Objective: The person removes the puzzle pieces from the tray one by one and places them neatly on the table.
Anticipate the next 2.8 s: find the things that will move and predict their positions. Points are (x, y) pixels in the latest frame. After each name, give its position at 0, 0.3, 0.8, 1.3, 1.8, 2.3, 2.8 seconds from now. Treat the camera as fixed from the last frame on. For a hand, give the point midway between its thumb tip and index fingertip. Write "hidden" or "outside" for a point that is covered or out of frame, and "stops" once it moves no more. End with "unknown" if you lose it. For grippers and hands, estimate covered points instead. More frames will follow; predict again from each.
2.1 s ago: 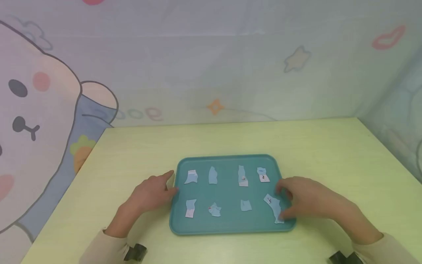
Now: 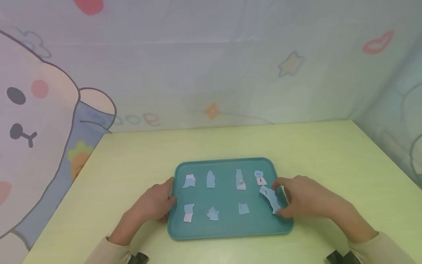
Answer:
long light blue puzzle piece: (271, 198) (276, 187) (284, 174) (285, 165) (282, 160) stops
right hand: (269, 199) (275, 190) (281, 176) (283, 166) (279, 162) stops

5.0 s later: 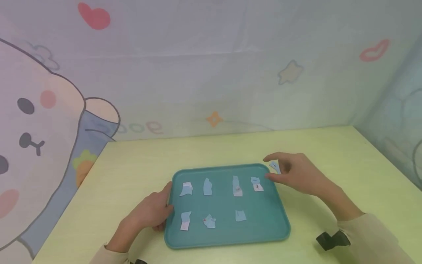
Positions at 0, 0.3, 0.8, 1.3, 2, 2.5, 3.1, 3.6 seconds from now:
small square light blue puzzle piece: (241, 216) (241, 216) (241, 216) (241, 216) (241, 216) (240, 216) (240, 212) (250, 194)
right hand: (260, 169) (250, 192) (241, 205) (243, 209) (240, 211) (241, 210) (241, 207) (250, 191)

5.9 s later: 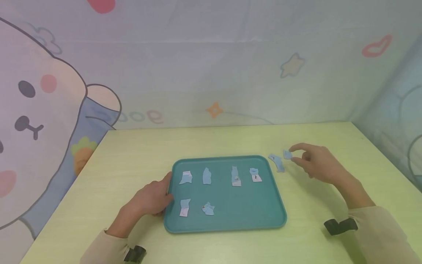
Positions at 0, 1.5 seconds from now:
small square light blue puzzle piece: (288, 155) (295, 161)
right hand: (284, 154) (292, 158)

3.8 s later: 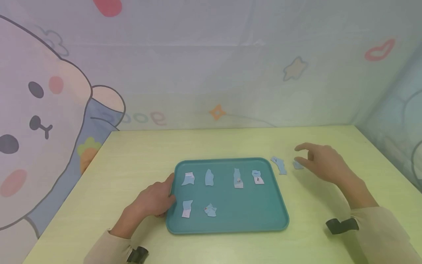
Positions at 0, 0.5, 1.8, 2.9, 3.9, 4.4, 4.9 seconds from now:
right hand: (289, 154) (282, 152) (244, 166) (222, 178) (214, 196) (215, 203) (214, 204)

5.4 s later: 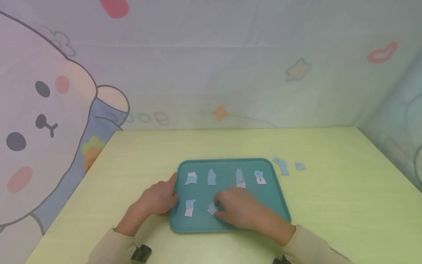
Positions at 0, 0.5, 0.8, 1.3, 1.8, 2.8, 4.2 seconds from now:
jagged light blue puzzle piece: (212, 209) (213, 207) (216, 202) (220, 199) (225, 192) (239, 173) (265, 156)
right hand: (214, 206) (215, 204) (217, 199) (222, 196) (227, 190) (240, 174) (264, 158)

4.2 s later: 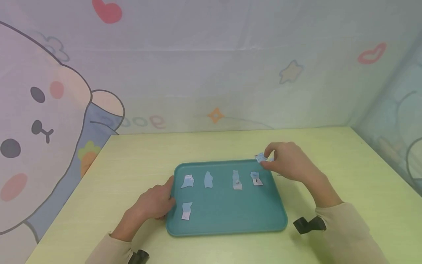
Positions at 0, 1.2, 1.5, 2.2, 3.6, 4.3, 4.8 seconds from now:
jagged light blue puzzle piece: (261, 158) (276, 151) (282, 149) (295, 146) (308, 154) (309, 160) (310, 163)
right hand: (260, 160) (273, 153) (278, 151) (290, 148) (303, 155) (305, 160) (305, 164)

